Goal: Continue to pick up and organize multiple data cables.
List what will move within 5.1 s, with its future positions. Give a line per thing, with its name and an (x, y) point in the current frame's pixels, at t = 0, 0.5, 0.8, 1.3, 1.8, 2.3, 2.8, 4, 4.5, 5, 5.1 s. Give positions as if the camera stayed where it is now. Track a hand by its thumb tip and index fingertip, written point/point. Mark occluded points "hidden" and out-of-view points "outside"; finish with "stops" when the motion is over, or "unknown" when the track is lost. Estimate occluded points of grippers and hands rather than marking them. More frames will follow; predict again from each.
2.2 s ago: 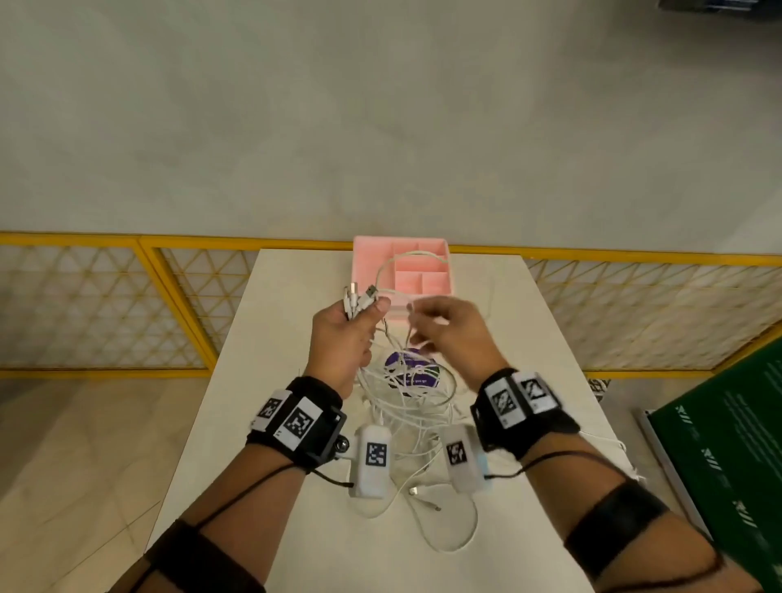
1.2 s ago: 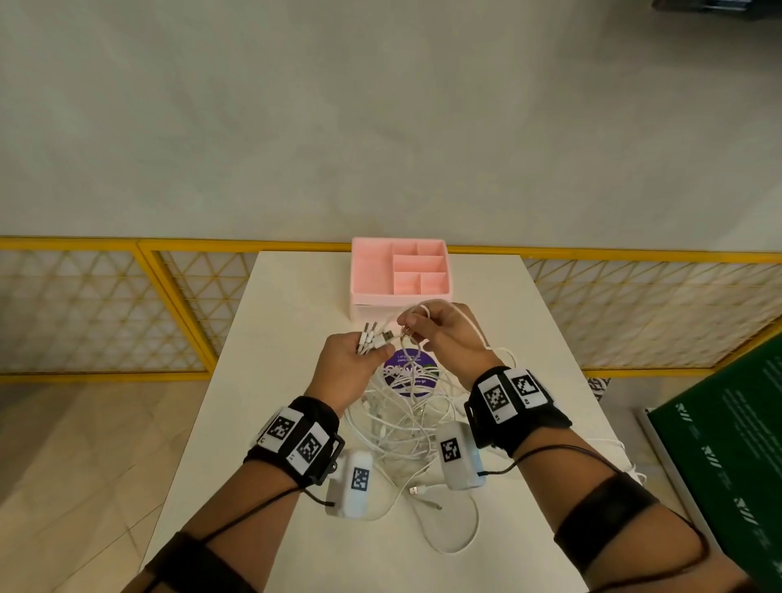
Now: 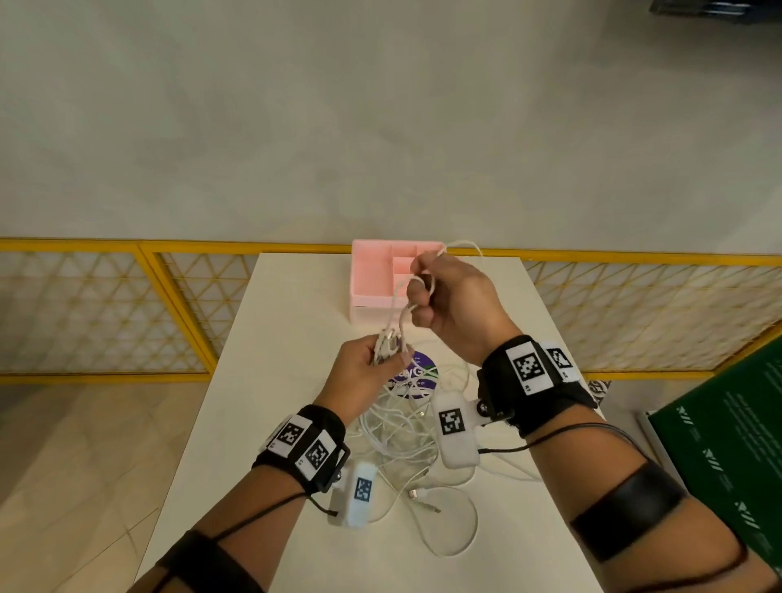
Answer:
bundle of white data cables: (389, 351) (377, 342) (383, 312) (393, 352) (382, 339) (397, 377) (386, 365) (394, 422) (384, 381) (409, 431) (413, 433)
tangle of loose white cables: (403, 422) (405, 414) (408, 409) (410, 421) (420, 413) (434, 423) (415, 426) (410, 415) stops
left hand: (404, 354)/(408, 353) (397, 340)/(391, 347) (403, 304)/(400, 312) (415, 352)/(412, 354) (402, 332)/(405, 333) (407, 351)/(417, 369) (389, 350)/(395, 362) (354, 321)/(363, 340) (355, 307)/(367, 322) (299, 357)/(305, 374) (304, 367)/(310, 384)
right hand: (424, 257)/(416, 271) (418, 277)/(427, 265) (388, 339)/(386, 345) (453, 224)/(439, 242) (488, 168)/(497, 170) (451, 273)/(457, 282) (405, 367)/(409, 377) (633, 456)/(640, 452) (375, 400)/(392, 407) (525, 429)/(546, 448) (551, 415)/(567, 434)

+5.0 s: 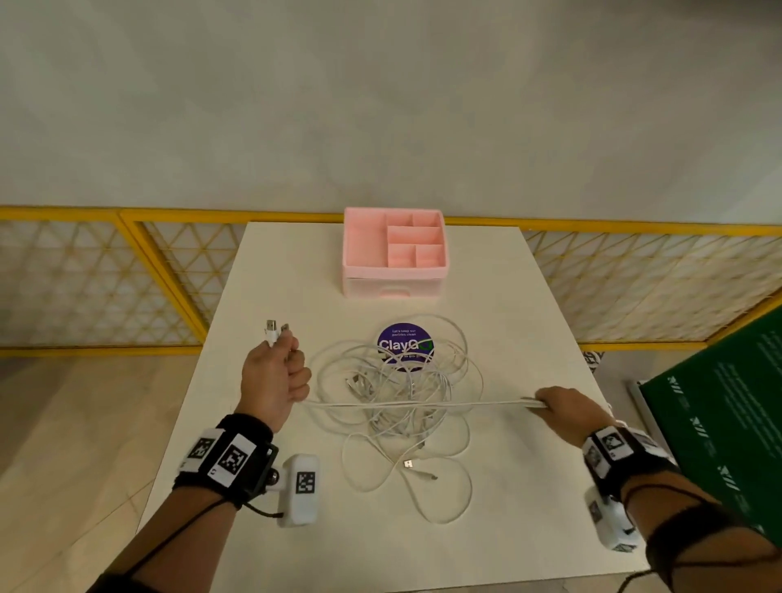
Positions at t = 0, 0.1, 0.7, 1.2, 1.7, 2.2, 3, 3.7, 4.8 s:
bundle of white data cables: (403, 405) (408, 406) (393, 448) (366, 469) (371, 460) (365, 437) (341, 376) (368, 418) (362, 433)
tangle of loose white cables: (401, 389) (401, 389) (401, 389) (401, 389) (401, 389) (401, 394) (422, 379) (399, 388) (409, 402)
left hand: (288, 331)/(295, 349) (294, 341)/(300, 359) (289, 352)/(277, 373) (327, 365)/(304, 382) (323, 347)/(298, 366) (308, 328)/(321, 356) (316, 330)/(326, 344) (293, 321)/(293, 338) (367, 402)/(365, 406)
right hand: (521, 402)/(542, 420) (548, 388)/(564, 407) (531, 482)/(546, 462) (443, 459)/(451, 447) (444, 470)/(461, 462) (456, 354)/(451, 362) (360, 386)/(361, 379) (530, 274)/(521, 285) (491, 232)/(484, 230)

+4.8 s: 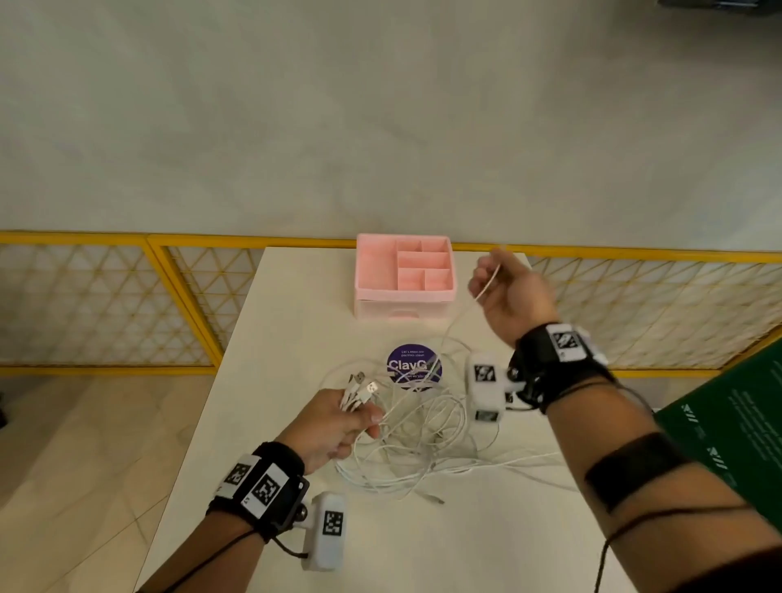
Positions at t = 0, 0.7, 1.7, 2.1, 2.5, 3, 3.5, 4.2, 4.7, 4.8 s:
bundle of white data cables: (373, 446) (380, 434) (405, 397) (414, 417) (395, 463) (341, 478) (326, 481) stops
tangle of loose white cables: (418, 418) (411, 411) (411, 411) (411, 411) (411, 411) (411, 411) (395, 401) (391, 406) (410, 397) (411, 396)
left hand: (378, 416)/(376, 420) (326, 337)/(321, 363) (280, 324)/(284, 350) (303, 350)/(302, 372) (285, 374)/(284, 393) (295, 390)/(285, 413) stops
right hand: (495, 257)/(488, 255) (569, 352)/(604, 356) (493, 404)/(521, 421) (565, 410)/(584, 429) (538, 498)/(557, 471) (378, 456)/(374, 461) (385, 401)/(380, 393) (381, 383)/(370, 381) (379, 428)/(388, 416) (383, 431)/(386, 420)

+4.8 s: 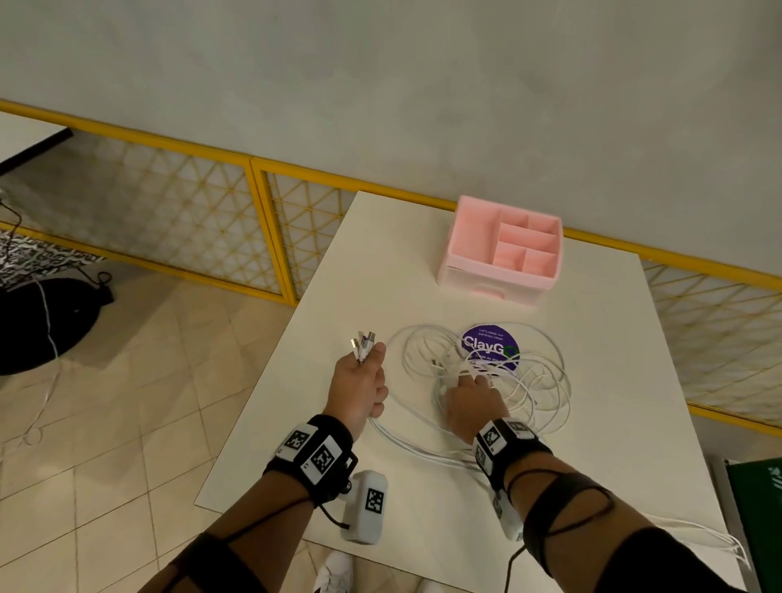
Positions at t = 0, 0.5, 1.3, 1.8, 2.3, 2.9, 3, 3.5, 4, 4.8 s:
bundle of white data cables: (393, 440) (390, 445) (426, 417) (434, 404) (440, 405) (435, 376) (435, 370) (434, 365) (435, 392) (434, 406)
tangle of loose white cables: (486, 379) (485, 382) (475, 394) (485, 390) (490, 381) (503, 376) (503, 376) (503, 376) (486, 379) (491, 385)
left hand: (381, 346)/(366, 368) (377, 350)/(363, 373) (440, 337)/(444, 350) (431, 324)/(433, 332) (441, 326)/(450, 326) (428, 314)/(437, 325) (430, 314)/(438, 328) (425, 303)/(435, 315) (420, 292)/(430, 308) (445, 329)/(451, 345)
right hand: (449, 404)/(453, 394) (458, 412)/(458, 398) (457, 356)/(464, 363) (515, 332)/(506, 346) (540, 324)/(552, 312) (451, 369)/(444, 374) (442, 368)/(435, 366) (443, 366)/(440, 373) (490, 412)/(490, 418) (497, 291)/(502, 299)

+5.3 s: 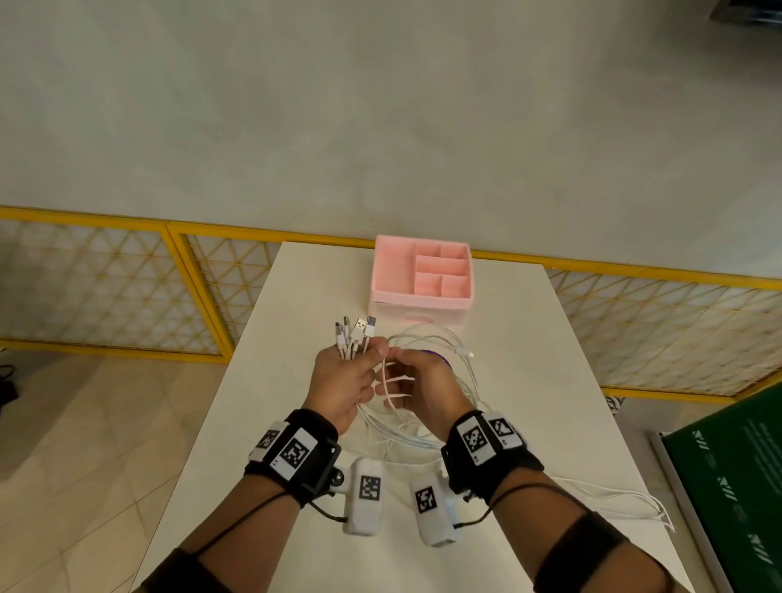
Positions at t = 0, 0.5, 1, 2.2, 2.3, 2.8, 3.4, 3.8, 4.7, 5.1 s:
bundle of white data cables: (371, 413) (369, 449) (365, 477) (361, 482) (364, 483) (369, 465) (382, 441) (355, 386) (374, 422) (357, 405)
tangle of loose white cables: (422, 397) (421, 415) (428, 408) (431, 413) (431, 415) (433, 411) (441, 396) stops
left hand: (383, 348)/(385, 347) (400, 400)/(398, 399) (363, 407)/(363, 407) (344, 413)/(348, 413) (343, 414)/(346, 415) (346, 394)/(349, 396) (343, 343)/(351, 362) (331, 310)/(339, 336) (320, 345)/(324, 362) (320, 340)/(327, 355)
right hand: (397, 350)/(376, 364) (437, 330)/(434, 326) (431, 334)/(437, 342) (497, 211)/(480, 209) (490, 233)/(478, 229) (507, 235)/(486, 235) (563, 334)/(579, 332) (357, 392)/(363, 414) (402, 449)/(417, 461) (371, 421)/(379, 439)

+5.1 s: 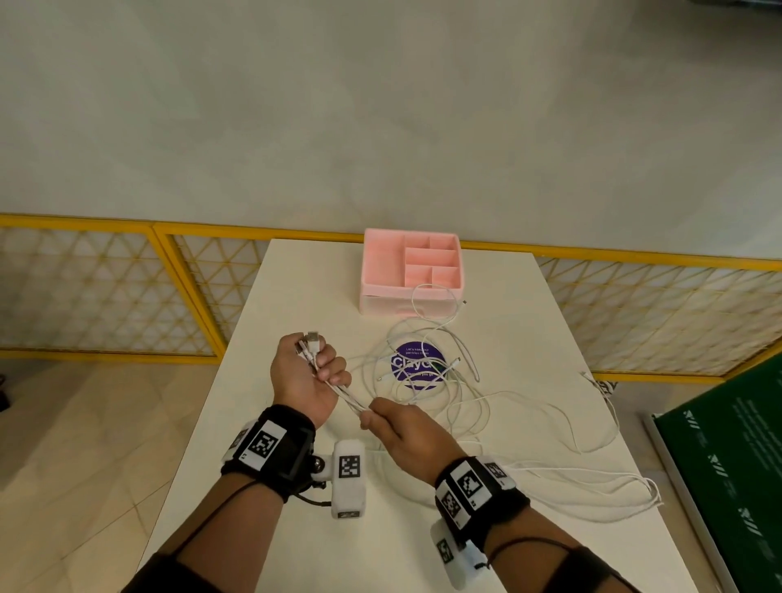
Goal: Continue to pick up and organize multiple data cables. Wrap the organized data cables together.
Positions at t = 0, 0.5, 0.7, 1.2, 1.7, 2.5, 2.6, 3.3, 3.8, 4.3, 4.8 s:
bundle of white data cables: (348, 397) (351, 394) (353, 396) (355, 375) (409, 399) (397, 434) (393, 432) (396, 482) (378, 478) (380, 455) (378, 429)
tangle of loose white cables: (425, 385) (425, 385) (425, 385) (425, 385) (425, 385) (425, 385) (425, 385) (425, 385) (423, 391) (423, 385) (432, 367)
left hand: (309, 335)/(317, 349) (314, 322)/(342, 344) (328, 336)/(329, 359) (342, 336)/(356, 355) (261, 326)/(272, 340) (294, 344)/(305, 358) (309, 348)/(319, 361) (323, 387)/(333, 400) (332, 390)/(346, 403) (334, 370)/(342, 386) (361, 362)/(374, 376)
right hand: (363, 413)/(371, 430) (368, 403)/(367, 419) (369, 405)/(368, 422) (360, 384)/(360, 397) (531, 415)/(549, 436) (522, 481)/(540, 439) (454, 452)/(466, 400) (445, 496)/(474, 514) (434, 450)/(441, 452) (461, 386)/(464, 383) (385, 350)/(383, 350)

